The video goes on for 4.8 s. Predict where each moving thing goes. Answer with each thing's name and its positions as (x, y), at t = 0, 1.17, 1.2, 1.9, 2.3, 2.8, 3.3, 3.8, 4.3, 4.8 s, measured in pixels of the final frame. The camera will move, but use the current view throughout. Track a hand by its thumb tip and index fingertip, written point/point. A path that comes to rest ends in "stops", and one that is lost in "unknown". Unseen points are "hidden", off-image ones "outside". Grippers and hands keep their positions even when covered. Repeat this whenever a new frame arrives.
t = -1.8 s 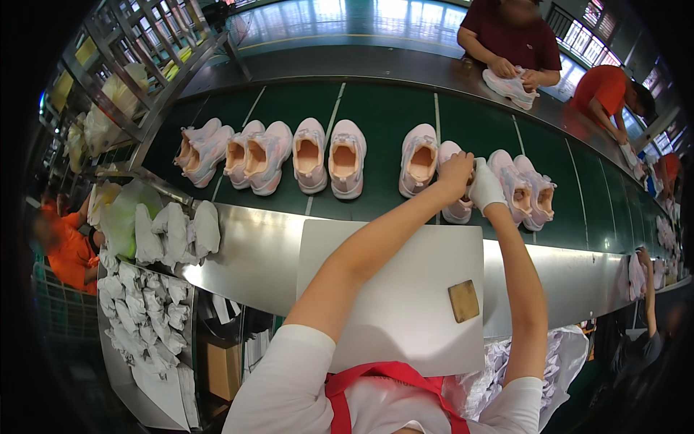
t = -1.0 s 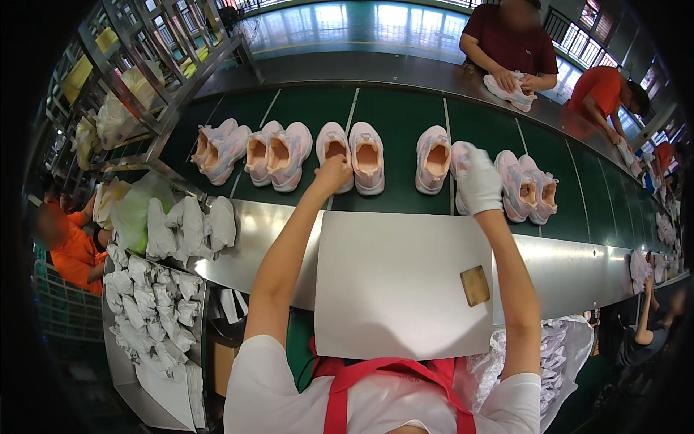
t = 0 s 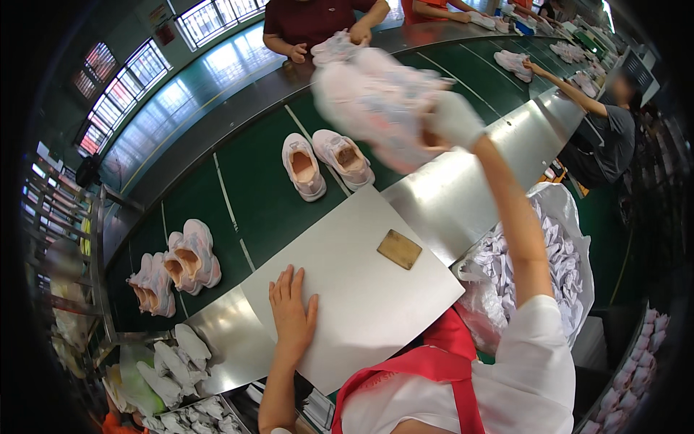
pair of pink sneakers: (380, 106) (510, 154) stops
pair of pink sneakers: (325, 163) (271, 193) (267, 197) (276, 193) stops
pair of pink sneakers: (192, 257) (192, 257) (192, 257) (191, 253) (200, 249) (194, 244) (205, 239) stops
brown rectangular block: (399, 248) (399, 248) (399, 248) (399, 248) (399, 248) (399, 248) (399, 248) (387, 238) (383, 248) (400, 255)
white paper sheet: (352, 288) (352, 288) (352, 288) (352, 288) (352, 288) (352, 288) (352, 288) (341, 294) (344, 322) (342, 318)
left hand: (313, 297)/(301, 272) (307, 205)/(300, 196) (301, 211)/(295, 200) (217, 236)/(194, 235) (206, 232)/(195, 239) (182, 250)/(178, 248) (201, 239)/(192, 236) (366, 266)/(368, 253) (356, 276)/(356, 274) (351, 270)/(353, 268)
right hand: (420, 120)/(425, 120) (399, 249)/(396, 223) (399, 249)/(395, 222) (394, 249)/(386, 223) (385, 248)/(381, 231) (386, 248)/(382, 229) (391, 254)/(392, 229) (391, 248)/(389, 239) (386, 250)/(383, 229) (521, 243)/(523, 243)

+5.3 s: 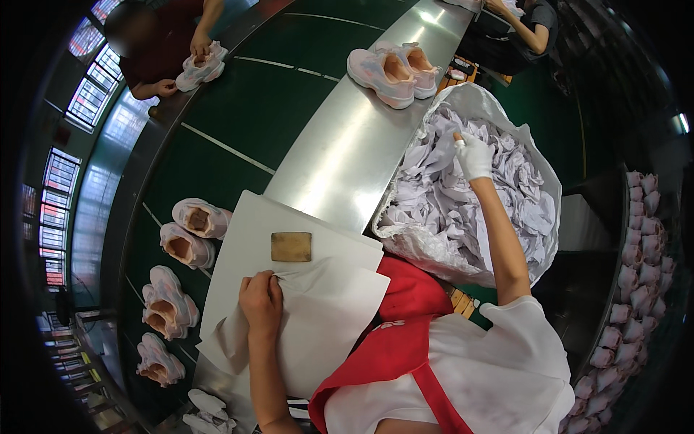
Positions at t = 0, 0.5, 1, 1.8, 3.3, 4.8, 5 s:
white paper sheet: (301, 317) (306, 322) (246, 373) (201, 328) (286, 347) (268, 342) (223, 348)
crumpled lilac tissue paper: (447, 146) (470, 129) (242, 258) (207, 236) (274, 282) (171, 348) hidden
crumpled lilac tissue paper: hidden hidden hidden hidden (456, 172) (236, 276) (151, 292)
left hand: (271, 277)/(272, 275) (269, 284)/(265, 288) (155, 286)/(195, 288) (161, 298)/(170, 300) (252, 330)/(234, 324) (212, 327)/(200, 331) (163, 329)/(134, 328)
right hand: (455, 136)/(459, 140) (512, 125)/(516, 113) (318, 210)/(281, 199) (427, 162)/(423, 152) (437, 186)/(457, 185) (237, 305)/(222, 308) (167, 196)/(155, 171)

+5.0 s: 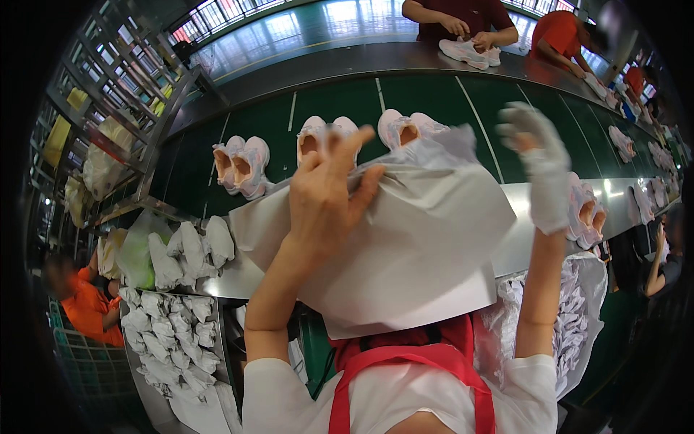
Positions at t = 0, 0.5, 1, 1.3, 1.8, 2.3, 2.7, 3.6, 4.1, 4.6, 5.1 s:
white paper sheet: (385, 239) (386, 271) (429, 214) (451, 212) (390, 272) (419, 197) (402, 192) (398, 201) (398, 208) (396, 207) (452, 173)
crumpled lilac tissue paper: (436, 150) (395, 222) hidden hidden hidden hidden hidden hidden hidden hidden hidden
left hand: (381, 172)/(370, 138) (372, 237)/(352, 146) (422, 265)/(407, 206) (411, 236)/(401, 195) (397, 195)/(426, 204) (415, 196)/(417, 186) (412, 185)/(394, 172) (386, 160)/(396, 178) (382, 166)/(393, 182) (378, 169)/(390, 182) (393, 132)/(405, 130)
right hand: (528, 144)/(516, 118) (386, 307)/(378, 211) (404, 241)/(427, 186) (443, 240)/(446, 206) (402, 299)/(384, 297) (410, 216)/(428, 171) (396, 230)/(410, 187) (401, 232)/(404, 200) (395, 235)/(401, 204) (394, 235)/(400, 204) (459, 205)/(466, 177)

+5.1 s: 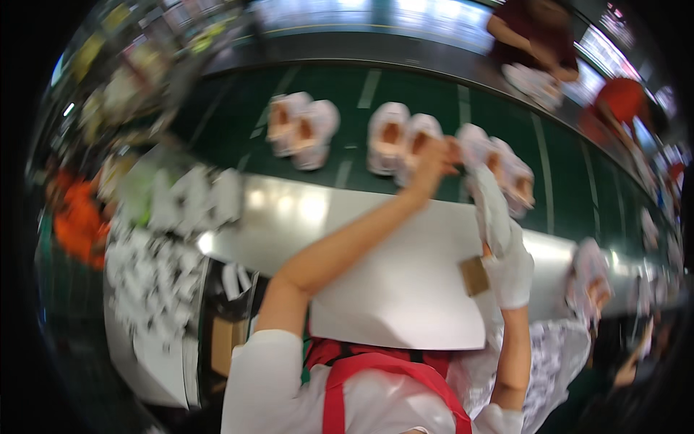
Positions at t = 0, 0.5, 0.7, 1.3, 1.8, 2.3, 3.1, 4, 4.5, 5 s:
pair of pink sneakers: (403, 142) (403, 142) (403, 142) (403, 142) (403, 142) (403, 142) (403, 142) (436, 150) (368, 130) (368, 130)
pair of pink sneakers: (301, 128) (301, 128) (301, 128) (301, 128) (301, 128) (301, 128) (334, 110) (256, 114) stops
white paper sheet: (491, 208) (510, 183) (515, 175) hidden hidden hidden hidden hidden hidden hidden
white paper sheet: (401, 280) (401, 280) (401, 280) (401, 280) (401, 280) (401, 280) (401, 280) (401, 280) (401, 280) (391, 265)
left hand: (447, 143)/(458, 145) (499, 158)/(495, 152) (506, 164)/(503, 158) (510, 168)/(511, 158) (512, 166)/(510, 152) outside (340, 135)/(327, 102) (420, 171)/(417, 158) (339, 148)/(338, 132) (447, 271)/(456, 264)
right hand: (486, 243)/(503, 218) (518, 201)/(524, 196) (519, 183)/(518, 171) (514, 183)/(516, 172) (512, 167)/(515, 157) (483, 229)/(486, 210) (471, 196)/(479, 175) (445, 176)/(449, 176) (406, 184)/(406, 164) (468, 270)/(479, 263)

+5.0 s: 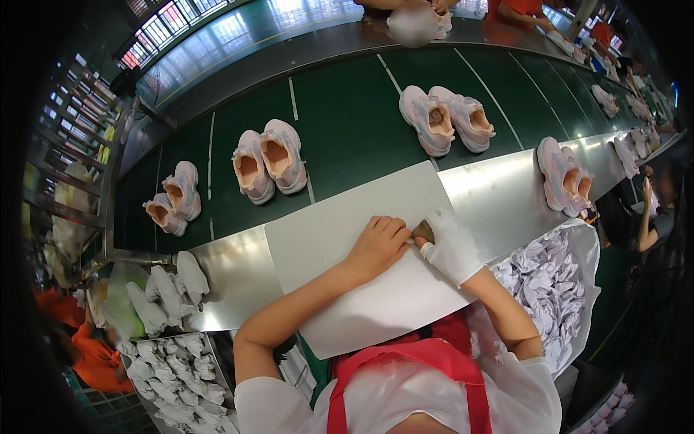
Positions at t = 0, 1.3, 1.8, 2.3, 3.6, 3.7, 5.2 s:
white paper sheet: (363, 260) (372, 295) (373, 296) (387, 318) (374, 323) (378, 309) (363, 328)
crumpled lilac tissue paper: hidden (525, 253) (531, 257) (514, 224) (400, 258) (428, 260) (440, 287)
left hand: (403, 247)/(407, 237) (382, 241)/(385, 243) (384, 242)/(385, 243) (401, 270)/(411, 262) (372, 248)/(360, 247) (369, 233)/(358, 232) (397, 314)/(386, 299)
right hand: (422, 237)/(429, 224) (528, 263)/(531, 257) (538, 268)/(541, 267) (556, 211)/(544, 200) (416, 277)/(405, 254) (466, 278)/(458, 253) (587, 216)/(594, 184)

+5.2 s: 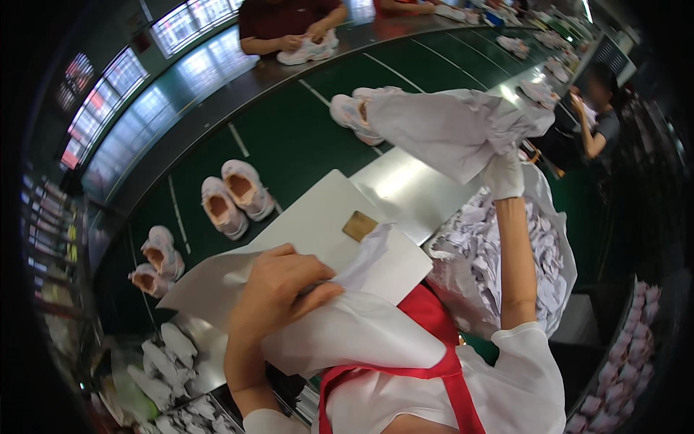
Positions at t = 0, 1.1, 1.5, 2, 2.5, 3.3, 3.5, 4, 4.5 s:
white paper sheet: (314, 315) (264, 305) (307, 288) (320, 224) (306, 312) (253, 260) (248, 249) (278, 174) hidden
crumpled lilac tissue paper: (455, 128) (251, 235) hidden hidden hidden hidden hidden hidden hidden
left hand: (337, 292)/(322, 282) (255, 252)/(232, 226) (283, 252)/(224, 215) (330, 273)/(303, 242) (261, 233)/(312, 229) (234, 252)/(236, 241) (206, 235)/(235, 227) (252, 157)/(246, 149) (266, 152)/(266, 148)
right hand: (499, 147)/(496, 118) (285, 326)/(259, 218) (285, 284)/(275, 226) (315, 258)/(306, 214) (332, 335)/(313, 335) (274, 294)/(253, 240) (271, 283)/(250, 246) (295, 185)/(300, 169) (270, 167)/(275, 166)

